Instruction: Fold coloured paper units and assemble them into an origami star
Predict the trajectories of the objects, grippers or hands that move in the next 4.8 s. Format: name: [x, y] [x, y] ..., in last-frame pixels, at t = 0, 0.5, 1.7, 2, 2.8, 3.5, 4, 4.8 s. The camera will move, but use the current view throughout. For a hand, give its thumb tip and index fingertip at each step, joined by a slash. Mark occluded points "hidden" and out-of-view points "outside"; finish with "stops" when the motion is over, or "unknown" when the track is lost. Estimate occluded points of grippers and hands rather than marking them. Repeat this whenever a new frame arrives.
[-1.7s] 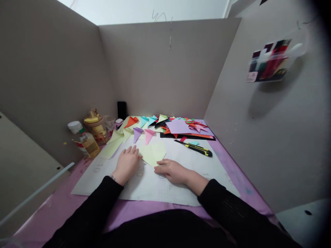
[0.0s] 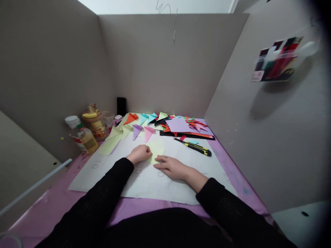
pale yellow-green origami paper: [157, 149] [153, 151] [151, 152] [152, 148] [153, 142] [151, 155] [151, 158] [153, 153]
left hand: [151, 154]/[148, 156] [143, 151]/[139, 148] [137, 154]/[137, 146] [140, 149]/[138, 142] [145, 140]/[145, 145] [148, 151]/[149, 139] [152, 154]/[156, 149] [149, 173]/[153, 172]
right hand: [161, 169]/[153, 167] [159, 173]/[152, 166] [160, 161]/[155, 154] [163, 152]/[161, 148] [168, 139]/[167, 139] [158, 163]/[152, 165] [151, 162]/[151, 157] [163, 156]/[163, 157]

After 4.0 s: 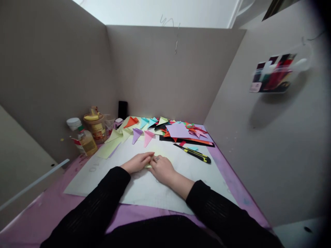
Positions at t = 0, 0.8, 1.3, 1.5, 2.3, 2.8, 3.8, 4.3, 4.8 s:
pale yellow-green origami paper: [150, 163] [153, 157] [153, 155] [153, 155] [152, 157] [154, 160] [155, 160] [155, 159] [152, 156]
left hand: [152, 159]/[155, 154] [148, 179]/[152, 178] [152, 166]/[151, 172] [153, 166]/[150, 172] [150, 181]/[149, 180] [153, 170]/[158, 164] [153, 175]/[156, 158] [157, 169]/[157, 156] [154, 173]/[160, 169]
right hand: [150, 167]/[151, 161] [162, 161]/[162, 162] [160, 154]/[161, 157] [160, 153]/[160, 156] [159, 167]/[159, 168] [161, 167]/[159, 167] [158, 157]/[159, 155] [157, 156]/[158, 155] [156, 154]/[158, 155]

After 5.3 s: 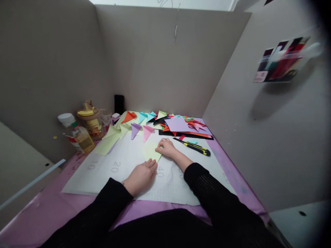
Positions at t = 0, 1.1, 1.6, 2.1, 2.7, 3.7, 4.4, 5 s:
left hand: [155, 171]/[158, 166] [152, 169]/[158, 161] [148, 171]/[155, 172] [151, 172]/[157, 169] [151, 173]/[155, 173] stops
right hand: [155, 150]/[157, 150] [160, 155]/[155, 153] [157, 160]/[157, 164] [156, 160]/[155, 164] [155, 160]/[155, 164] [155, 161]/[155, 164] [153, 159]/[154, 162] [153, 160]/[153, 162]

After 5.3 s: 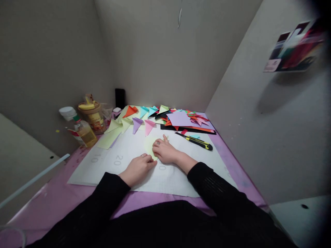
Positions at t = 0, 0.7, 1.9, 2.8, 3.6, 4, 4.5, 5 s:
pale yellow-green origami paper: [148, 147] [152, 146] [153, 143] [158, 143] [157, 148] [155, 147] [155, 145] [152, 147]
left hand: [154, 165]/[156, 164] [152, 166]/[157, 166] [157, 158]/[159, 155] [157, 163]/[157, 154] [157, 165]/[158, 147] [142, 149]/[141, 138] [144, 142]/[138, 136] [146, 146]/[147, 138]
right hand: [155, 153]/[155, 155] [158, 144]/[157, 137] [161, 141]/[160, 141] [166, 159]/[158, 160] [168, 151]/[161, 145] [163, 159]/[155, 157] stops

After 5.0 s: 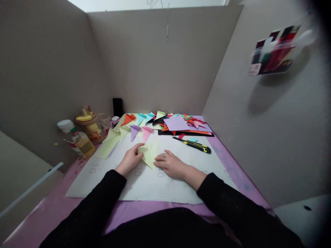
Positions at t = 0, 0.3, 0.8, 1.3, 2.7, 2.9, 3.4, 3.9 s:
left hand: [143, 153]/[144, 145] [141, 160]/[143, 159] [148, 155]/[147, 158] [151, 155]/[149, 154] [151, 153]/[149, 154] [151, 153]/[149, 154] [153, 164]/[151, 164] [155, 163]/[153, 164]
right hand: [161, 166]/[153, 166] [161, 166]/[153, 166] [160, 172]/[154, 172] stops

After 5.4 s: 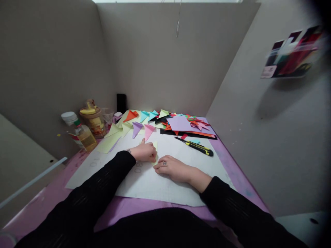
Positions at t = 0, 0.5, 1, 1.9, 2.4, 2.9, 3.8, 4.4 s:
left hand: [154, 160]/[152, 161] [154, 159]/[151, 158] [150, 151]/[147, 151] [150, 151]/[149, 146] [147, 148]/[145, 140] [132, 137]/[133, 134] [143, 154]/[146, 147] [149, 161]/[152, 150]
right hand: [161, 173]/[157, 176] [162, 173]/[159, 178] [161, 174]/[159, 178] [157, 185]/[158, 180] [157, 187]/[154, 177] unknown

